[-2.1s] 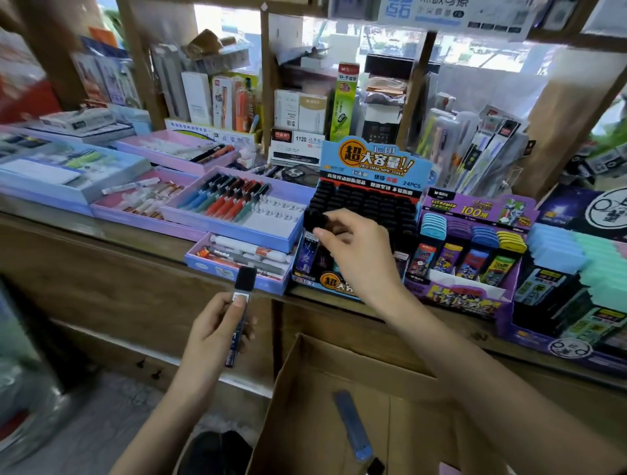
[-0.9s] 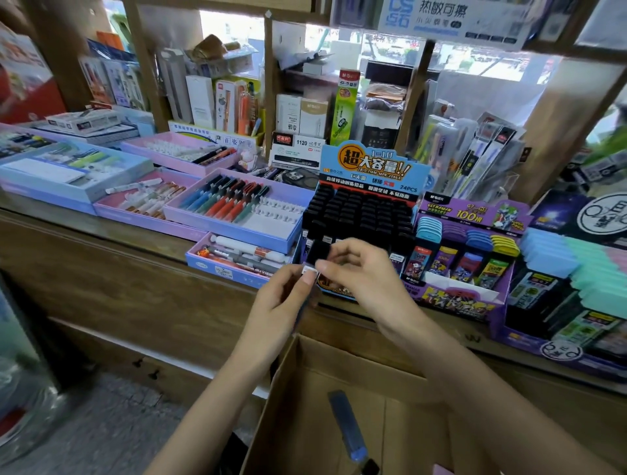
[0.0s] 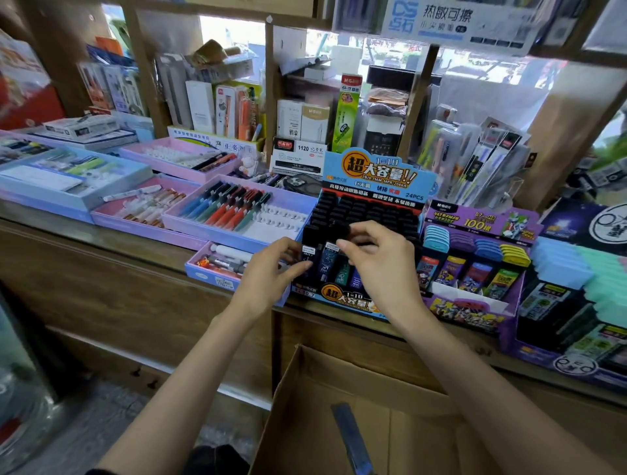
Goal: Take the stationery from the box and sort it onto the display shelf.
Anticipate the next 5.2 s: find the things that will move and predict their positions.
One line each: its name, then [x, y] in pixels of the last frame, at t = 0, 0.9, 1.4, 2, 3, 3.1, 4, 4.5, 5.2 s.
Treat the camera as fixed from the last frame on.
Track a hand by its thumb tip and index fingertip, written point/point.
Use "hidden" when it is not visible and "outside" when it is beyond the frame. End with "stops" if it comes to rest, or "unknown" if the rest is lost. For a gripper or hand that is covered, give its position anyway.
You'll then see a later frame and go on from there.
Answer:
turquoise lead case with black cap: hidden outside outside outside outside outside [346, 470] [340, 474] [366, 408]
purple lead case with black cap: hidden outside outside outside outside outside outside outside [418, 459]
purple lead case with black cap: hidden outside outside outside outside outside hidden hidden [420, 444]
left hand: [309, 261]/[303, 253] [335, 357]/[336, 344] outside outside outside outside outside/[343, 472] outside/[350, 462] [395, 418]/[393, 402]
right hand: [338, 239]/[342, 231] [400, 338]/[396, 327] outside/[494, 461] outside/[502, 473] outside outside outside outside [388, 433]/[401, 421]

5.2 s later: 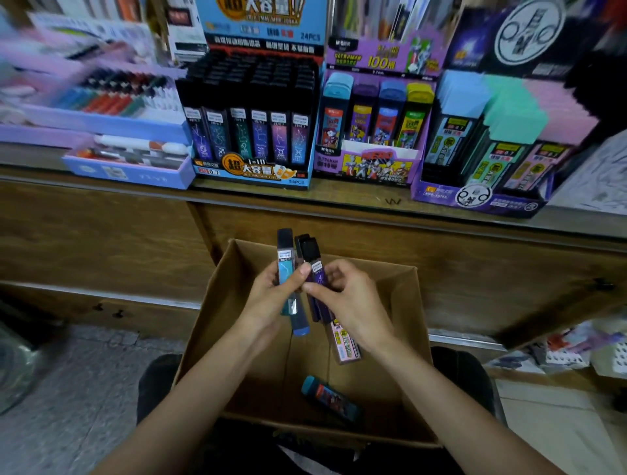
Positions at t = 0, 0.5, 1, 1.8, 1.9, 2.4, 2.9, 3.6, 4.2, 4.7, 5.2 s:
turquoise lead case with black cap: [286, 271] [212, 197] [157, 159] [165, 157] [171, 152] [198, 144] [197, 165] [234, 154] [292, 127] [282, 145] [278, 141]
purple lead case with black cap: [310, 284] [287, 136] [222, 95] [237, 138] stops
purple lead case with black cap: [318, 277] [232, 192] [167, 148] [176, 153] [181, 147] [230, 101] [247, 119] [251, 130] [255, 139] stops
left hand: [307, 269]/[310, 260] [225, 179]/[237, 181] [170, 142]/[170, 155] [174, 139]/[185, 151] [181, 136]/[188, 148] [190, 115]/[216, 138] [193, 142]/[209, 157] [231, 128]/[246, 137] [219, 158]/[179, 130] [213, 145]/[196, 123] [257, 239]/[255, 227]
right hand: [303, 284]/[314, 272] [291, 143]/[282, 139] [235, 93]/[236, 82] [235, 115]/[254, 129] [226, 100]/[229, 111] [242, 79]/[240, 67] [252, 105]/[248, 93] [244, 101]/[245, 131] [299, 94]/[298, 82] [278, 115]/[283, 119] [323, 206]/[326, 209]

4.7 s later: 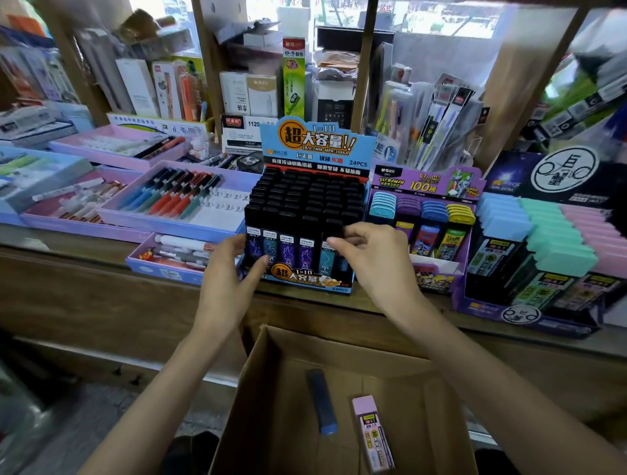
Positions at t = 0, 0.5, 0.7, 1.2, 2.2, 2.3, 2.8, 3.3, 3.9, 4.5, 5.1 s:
light blue cartoon lead case: hidden outside outside outside [300, 447] [300, 448] [319, 435] [331, 340] [358, 284] [358, 287] [398, 272]
dark blue cartoon lead case: hidden hidden hidden hidden outside outside [380, 474] [394, 331] [445, 212] [427, 231] hidden
left hand: [264, 255]/[250, 233] [301, 350]/[299, 336] [334, 437]/[331, 418] outside/[308, 468] [289, 418]/[291, 426] [290, 418]/[292, 426] [314, 413]/[316, 407] [327, 322]/[330, 313] [352, 271]/[358, 264] [358, 273]/[362, 263] [391, 277]/[396, 264]
right hand: [329, 235]/[332, 235] [369, 323]/[371, 323] [390, 415]/[388, 412] outside outside outside [372, 434]/[363, 446] [395, 310]/[392, 303] [454, 198]/[467, 187] [436, 215]/[443, 202] [407, 242]/[404, 232]

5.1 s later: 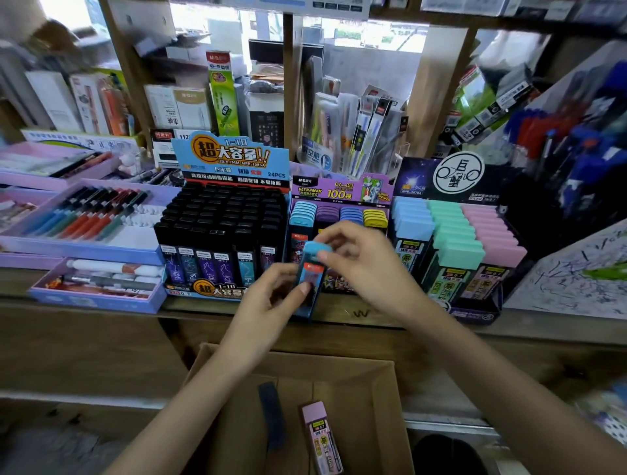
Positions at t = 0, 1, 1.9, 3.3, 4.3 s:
light blue cartoon lead case: [311, 279] [299, 245] stops
dark blue cartoon lead case: [271, 414] [271, 414] [271, 414] [309, 395] [387, 310]
pink lead case: [321, 438] [321, 438] [320, 437] [340, 392] [527, 268]
left hand: [307, 285]/[311, 272] [236, 292]/[235, 274] [253, 428]/[261, 404] [322, 391]/[323, 385] [399, 299]/[409, 308]
right hand: [316, 250]/[311, 241] [296, 230]/[295, 203] [316, 441]/[327, 435] [349, 369]/[338, 371] [547, 239]/[558, 226]

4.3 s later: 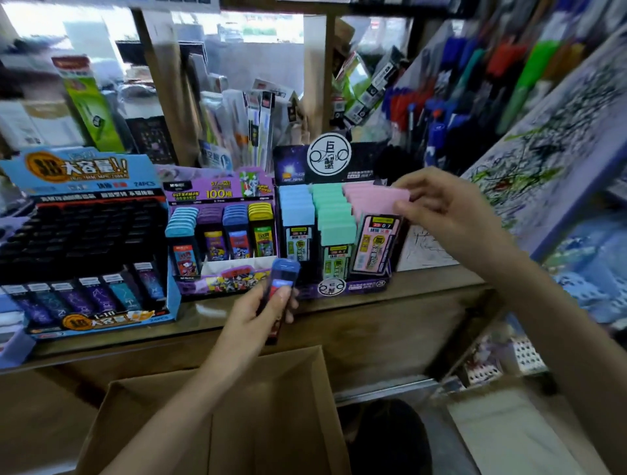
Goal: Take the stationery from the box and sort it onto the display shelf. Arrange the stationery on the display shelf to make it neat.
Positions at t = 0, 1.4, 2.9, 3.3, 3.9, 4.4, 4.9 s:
dark blue cartoon lead case: [278, 299] [266, 295] [239, 240] stops
pink lead case: [378, 233] [375, 249] stops
left hand: [285, 287]/[298, 292] [275, 282]/[285, 275] [196, 302]/[197, 269] [38, 300]/outside [23, 236]/[28, 215] [32, 232]/[35, 208] [42, 226]/[40, 197]
right hand: [392, 204]/[392, 190] [276, 260]/[270, 252] [239, 225]/[237, 207] [134, 278]/[150, 235] [106, 221]/[149, 200] [109, 215]/[142, 191] [107, 216]/[130, 194]

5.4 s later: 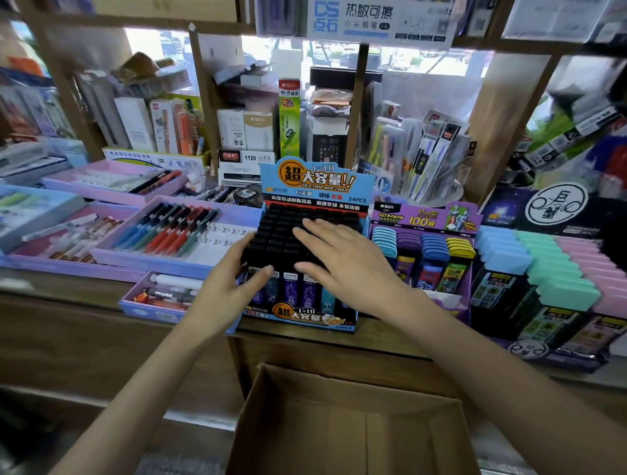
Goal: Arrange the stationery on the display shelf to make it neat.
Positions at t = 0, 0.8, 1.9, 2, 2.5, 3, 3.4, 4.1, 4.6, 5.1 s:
left hand: [272, 267]/[269, 232] [377, 272]/[375, 246] [392, 247]/[392, 226] [398, 245]/[400, 223] [550, 279]/[518, 226] [529, 255]/[500, 224] [526, 248]/[502, 224] [537, 278]/[538, 260] [520, 273]/[511, 237] [519, 277]/[506, 237]
right hand: [296, 263]/[295, 223] [446, 254]/[442, 228] [478, 256]/[475, 247] [473, 256]/[471, 244] outside/[619, 239] [597, 255]/[598, 234] [590, 253]/[584, 233] [586, 265]/[562, 256] [598, 260]/[602, 235] [579, 265]/[551, 237]

